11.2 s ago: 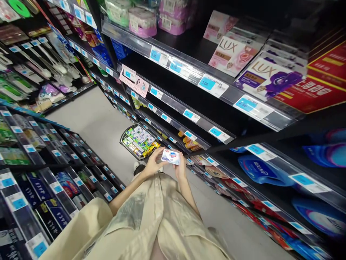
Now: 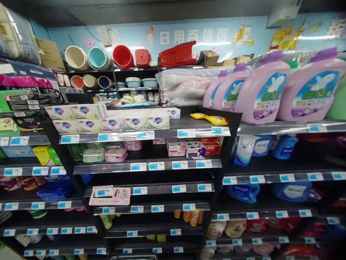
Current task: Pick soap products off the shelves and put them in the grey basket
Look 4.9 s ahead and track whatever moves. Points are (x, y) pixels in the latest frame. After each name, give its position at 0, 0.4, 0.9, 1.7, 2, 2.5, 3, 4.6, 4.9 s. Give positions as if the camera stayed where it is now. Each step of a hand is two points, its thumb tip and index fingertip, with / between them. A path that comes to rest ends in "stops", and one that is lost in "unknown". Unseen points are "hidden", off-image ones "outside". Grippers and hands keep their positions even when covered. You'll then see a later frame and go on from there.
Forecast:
white Safeguard soap box: hidden (181, 237) (188, 246) (183, 255) (179, 259) outside outside (203, 177) (186, 114)
right hand: (146, 245)/(147, 236) (185, 221)/(181, 223) (193, 228)/(188, 230) (197, 241)/(184, 235) outside/(176, 239) outside outside (207, 174)/(205, 169) (194, 118)/(190, 109)

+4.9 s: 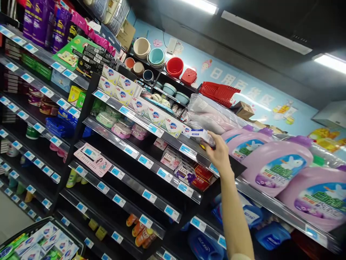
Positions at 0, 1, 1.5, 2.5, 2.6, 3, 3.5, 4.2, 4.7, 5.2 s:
white Safeguard soap box: (199, 136) (188, 124) hidden hidden hidden hidden hidden hidden hidden hidden
white Safeguard soap box: hidden hidden hidden (63, 253) (63, 253) (63, 253) (65, 255) outside outside outside
right hand: (203, 143)/(205, 133) (188, 125)/(190, 120) (95, 232)/(73, 229) outside/(74, 253) outside/(72, 254) outside/(82, 242) outside/(77, 249) outside outside outside

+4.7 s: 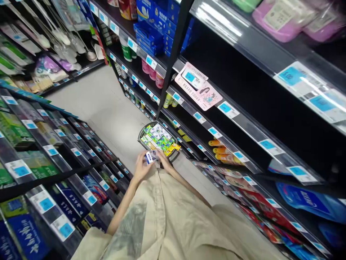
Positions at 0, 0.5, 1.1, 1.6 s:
white Safeguard soap box: (151, 157) (156, 164) (143, 173) (138, 180)
left hand: (154, 161)/(149, 152) (153, 171)/(150, 155) (154, 173)/(150, 156) (149, 178)/(150, 160)
right hand: (155, 153)/(155, 150) (162, 158)/(163, 154) (150, 180)/(147, 175) (147, 191)/(138, 193)

